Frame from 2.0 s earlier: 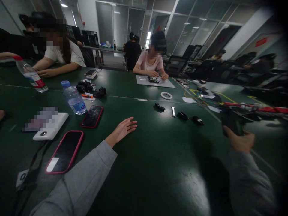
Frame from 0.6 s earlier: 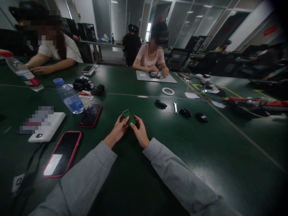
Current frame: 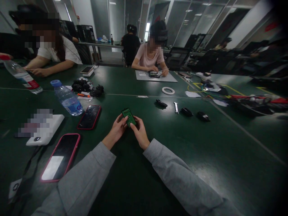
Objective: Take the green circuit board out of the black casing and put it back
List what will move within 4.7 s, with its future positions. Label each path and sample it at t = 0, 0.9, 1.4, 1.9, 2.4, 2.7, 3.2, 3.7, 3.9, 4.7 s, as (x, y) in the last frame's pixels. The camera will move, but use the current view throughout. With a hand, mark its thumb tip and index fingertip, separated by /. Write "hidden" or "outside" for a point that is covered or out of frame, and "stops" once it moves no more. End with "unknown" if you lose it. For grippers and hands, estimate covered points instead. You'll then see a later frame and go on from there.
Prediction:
green circuit board: (129, 117) (128, 119) (134, 122) hidden hidden hidden (123, 121) (124, 120) (122, 120) (121, 122)
black plastic casing: (129, 118) (128, 118) (134, 122) (131, 120) (129, 120) (128, 120) (131, 120) (135, 119) (143, 115) (137, 118)
left hand: (128, 118)/(124, 113) (128, 117)/(125, 113) (132, 121)/(129, 114) (127, 114)/(129, 115) (126, 113)/(130, 116) (122, 113)/(130, 115) (120, 112)/(127, 114) (117, 112)/(126, 112) (115, 111)/(125, 111) (118, 111)/(130, 114)
right hand: (131, 124)/(133, 117) (133, 122)/(134, 117) (138, 117)/(133, 117) (131, 120)/(135, 115) (130, 121)/(134, 117) (130, 121)/(133, 117) (132, 119)/(134, 116) (137, 117)/(138, 114) (146, 110)/(136, 114) (140, 115)/(134, 117)

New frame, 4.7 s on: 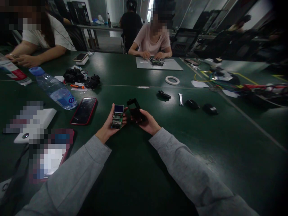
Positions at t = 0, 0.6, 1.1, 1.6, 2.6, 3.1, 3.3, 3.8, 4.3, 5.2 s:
green circuit board: (118, 117) (117, 117) (119, 116) (131, 102) (130, 109) (122, 119) (122, 119) (123, 120) (122, 122) (124, 123)
black plastic casing: (136, 112) (138, 110) (139, 115) (134, 117) (134, 117) (134, 117) (134, 117) (134, 117) (133, 115) (135, 115)
left hand: (114, 104)/(127, 108) (117, 106)/(127, 108) (117, 105)/(128, 106) (119, 95)/(126, 90) (124, 111)/(124, 98) (115, 123)/(121, 112) (116, 124)/(122, 113) (115, 122)/(125, 111) (113, 122)/(119, 108) (118, 122)/(125, 109)
right hand: (140, 108)/(133, 111) (140, 108)/(137, 105) (141, 110)/(138, 109) (130, 111)/(131, 97) (137, 107)/(134, 106) (126, 123)/(126, 116) (127, 124)/(127, 116) (130, 129)/(128, 118) (137, 121)/(134, 117) (141, 118)/(137, 107)

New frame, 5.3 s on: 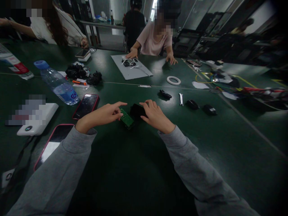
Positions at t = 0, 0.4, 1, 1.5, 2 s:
black plastic casing: (138, 112) (142, 112) (137, 112) (235, 110) (226, 118)
left hand: (122, 115)/(128, 105) (118, 115)/(118, 115) (120, 122)/(123, 101) (120, 124)/(126, 109) (123, 122)/(124, 113)
right hand: (144, 115)/(141, 103) (126, 124)/(124, 110) (140, 118)/(137, 106) (227, 108)/(248, 102) unknown

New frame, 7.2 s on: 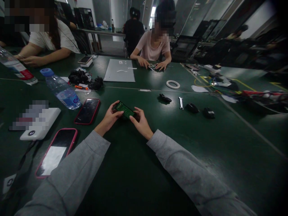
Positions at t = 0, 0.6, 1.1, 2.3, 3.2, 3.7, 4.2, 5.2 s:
black plastic casing: (126, 112) (129, 112) (131, 114) (129, 118) (127, 115) (129, 114) (127, 114) (126, 114)
left hand: (123, 112)/(119, 101) (127, 115)/(122, 102) (128, 121)/(128, 107) (123, 108)/(124, 111) (121, 106)/(124, 108) (122, 107)/(124, 107) (128, 114)/(125, 107) (127, 116)/(125, 106)
right hand: (131, 116)/(134, 107) (134, 117)/(136, 106) (134, 117)/(136, 107) (134, 126)/(131, 112) (135, 116)/(134, 111) (136, 114)/(135, 111) (134, 115)/(134, 112) (134, 116)/(134, 112)

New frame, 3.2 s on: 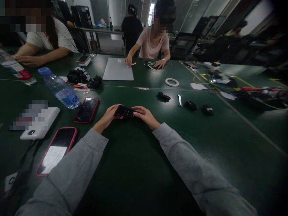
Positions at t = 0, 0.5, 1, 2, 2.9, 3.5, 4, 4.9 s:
black plastic casing: (126, 113) (127, 112) (125, 112) (125, 112) (125, 115) (125, 116) (132, 110) (139, 110)
left hand: (120, 105)/(123, 106) (121, 105)/(123, 105) (127, 112)/(124, 105) (126, 114)/(124, 104) (120, 115)/(120, 104) (118, 104)/(130, 108) (123, 105)/(127, 106) (121, 104)/(125, 106)
right hand: (133, 114)/(132, 109) (134, 112)/(134, 109) (133, 113)/(133, 109) (133, 114)/(133, 110) (139, 108)/(126, 113) (123, 122)/(128, 108) (129, 117)/(135, 105) (145, 106)/(142, 107)

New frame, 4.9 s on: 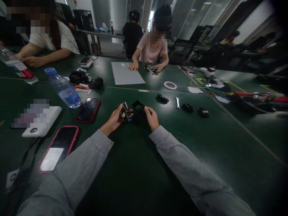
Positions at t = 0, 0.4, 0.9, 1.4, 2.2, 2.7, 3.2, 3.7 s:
black plastic casing: (140, 110) (138, 111) (140, 112) (140, 111) (172, 96) (234, 121) (230, 122) (230, 122)
right hand: (145, 107)/(143, 108) (143, 109)/(141, 109) (146, 108)/(144, 108) (144, 110)/(145, 108) (171, 103)/(178, 95) (229, 119)/(244, 121) (211, 109)/(226, 101) (123, 124)/(119, 107)

